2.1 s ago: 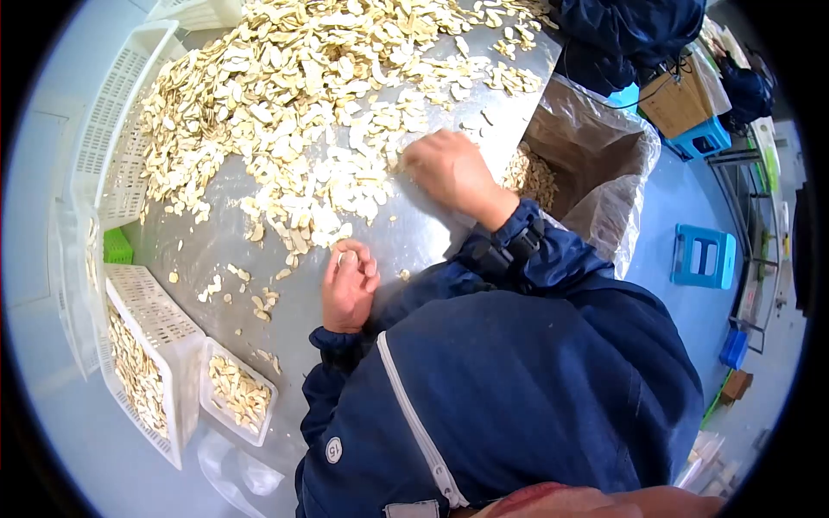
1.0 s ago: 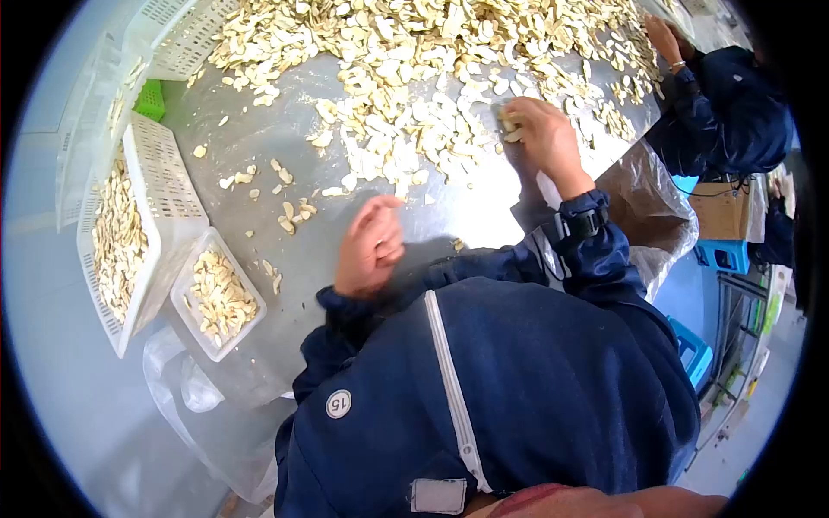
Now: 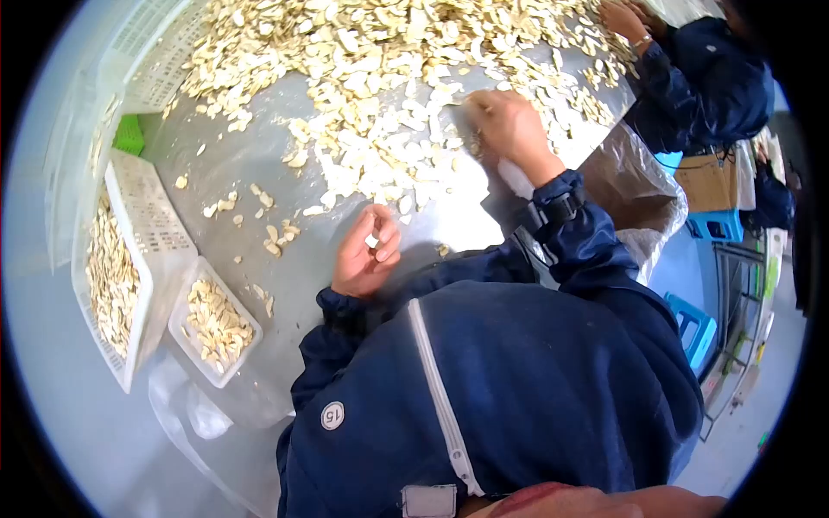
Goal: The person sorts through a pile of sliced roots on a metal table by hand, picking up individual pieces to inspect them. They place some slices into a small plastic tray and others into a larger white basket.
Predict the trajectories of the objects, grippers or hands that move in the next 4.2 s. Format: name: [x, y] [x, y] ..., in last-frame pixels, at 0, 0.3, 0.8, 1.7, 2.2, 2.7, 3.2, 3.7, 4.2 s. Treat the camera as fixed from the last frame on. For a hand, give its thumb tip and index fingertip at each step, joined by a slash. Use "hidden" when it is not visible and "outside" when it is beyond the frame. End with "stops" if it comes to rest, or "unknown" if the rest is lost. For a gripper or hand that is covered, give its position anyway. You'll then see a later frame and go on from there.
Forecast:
oblong root slice: hidden hidden hidden [468, 145] [339, 223] [205, 324] hidden hidden hidden
right hand: [472, 112]/[474, 107] [408, 193]/[387, 179] [517, 139]/[513, 125] [478, 152]/[478, 141] [434, 153]/[433, 146] [262, 265]/[233, 239] [479, 172]/[471, 158] [469, 155]/[459, 136] [495, 166]/[485, 156]

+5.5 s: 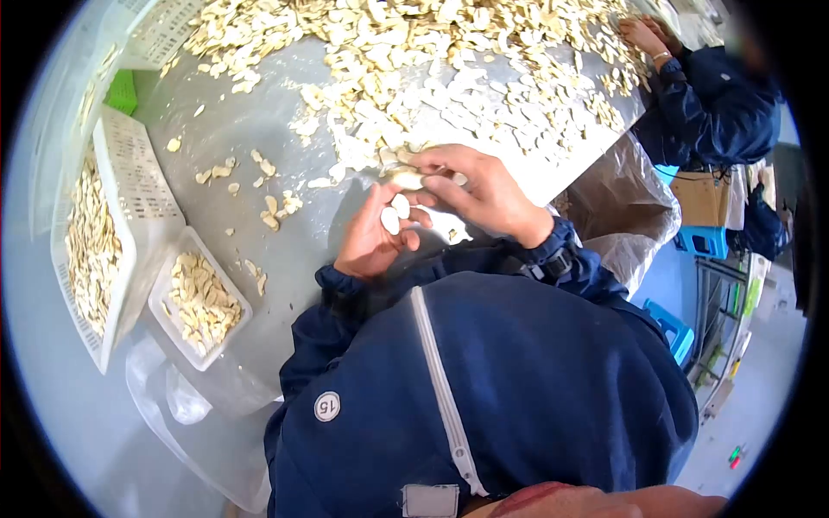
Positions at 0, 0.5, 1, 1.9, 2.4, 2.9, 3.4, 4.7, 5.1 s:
left hand: [374, 182]/[415, 180] [389, 194]/[403, 203] [390, 195]/[404, 199] [392, 193]/[407, 197] [386, 185]/[418, 184] [385, 187]/[415, 189] stops
right hand: [435, 183]/[418, 163] [486, 178]/[479, 157] [536, 123]/[531, 110] [456, 94]/[450, 81] [473, 133]/[457, 110] [492, 146]/[492, 136] [459, 133]/[455, 112] [479, 110]/[458, 94] [456, 108]/[454, 96]

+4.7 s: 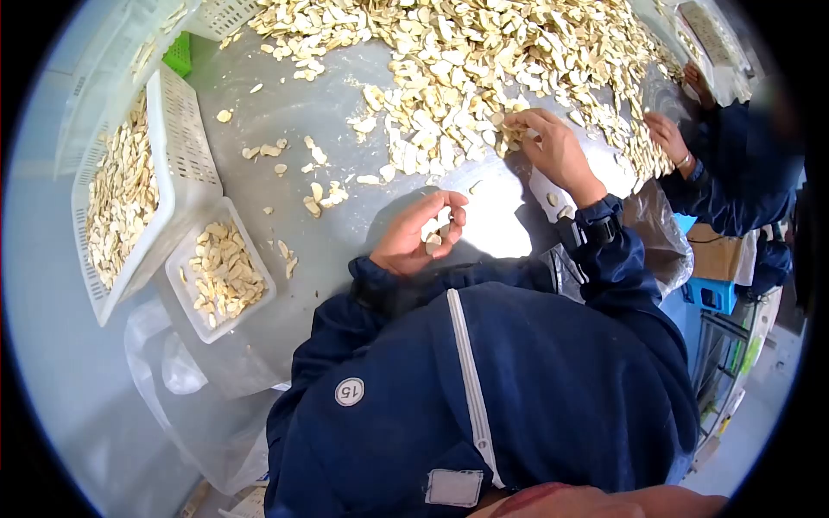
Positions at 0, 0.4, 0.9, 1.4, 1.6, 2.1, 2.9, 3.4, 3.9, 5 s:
thin tan root slice: hidden hidden hidden [447, 141] [261, 231] hidden hidden hidden hidden hidden
cluster of root slice scraps: hidden hidden hidden hidden hidden hidden hidden [504, 163] [498, 168] [515, 176]
left hand: [438, 197]/[462, 202] [435, 197]/[461, 203] [434, 199]/[460, 203] [436, 199]/[461, 205] [438, 215]/[459, 212] [437, 197]/[459, 205] [431, 195]/[454, 201] [431, 192]/[462, 202] [433, 189]/[467, 203] [430, 197]/[450, 195]
right hand: [527, 137]/[511, 120] [507, 132]/[507, 121] [483, 123]/[484, 112] [438, 141]/[445, 131] [308, 220]/[284, 187] [547, 154]/[543, 137] [498, 139]/[495, 130] [511, 148]/[510, 138] [501, 159]/[504, 152] [531, 171]/[529, 153]

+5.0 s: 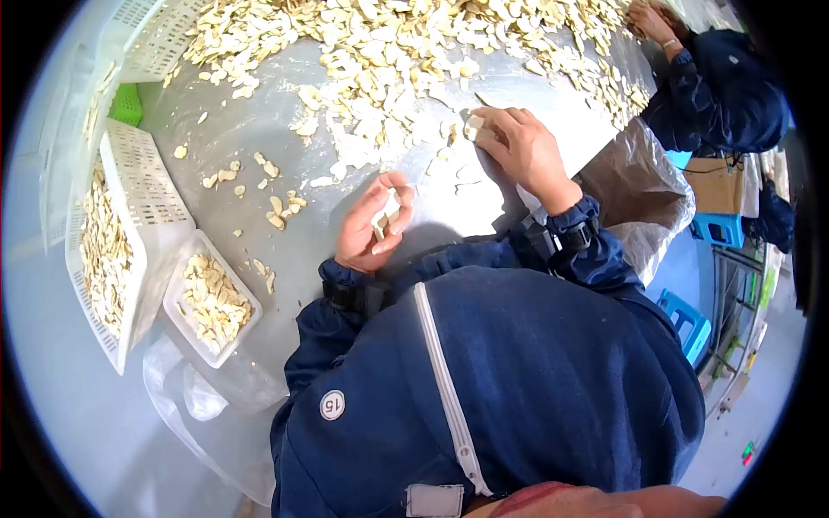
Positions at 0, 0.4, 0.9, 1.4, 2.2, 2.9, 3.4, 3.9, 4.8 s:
left hand: [379, 189]/[401, 182] [387, 187]/[408, 180] [386, 178]/[426, 181] [388, 187]/[411, 196] [388, 186]/[412, 198] [400, 208]/[413, 220] [396, 198]/[410, 214] [397, 197]/[410, 213] [387, 187]/[406, 210]
right hand: [488, 136]/[482, 116] [497, 118]/[487, 101] [469, 152]/[454, 133] [461, 147]/[452, 127] [563, 142]/[567, 136] [406, 135]/[391, 123] [416, 117]/[408, 99] [473, 114]/[464, 92] [452, 163]/[446, 150]

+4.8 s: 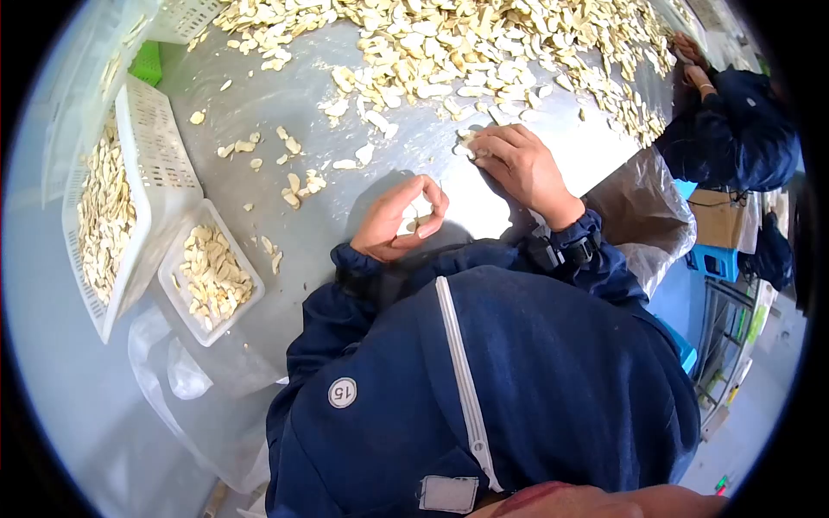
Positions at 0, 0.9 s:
right hand: [480, 162]/[476, 149] [481, 140]/[484, 117]

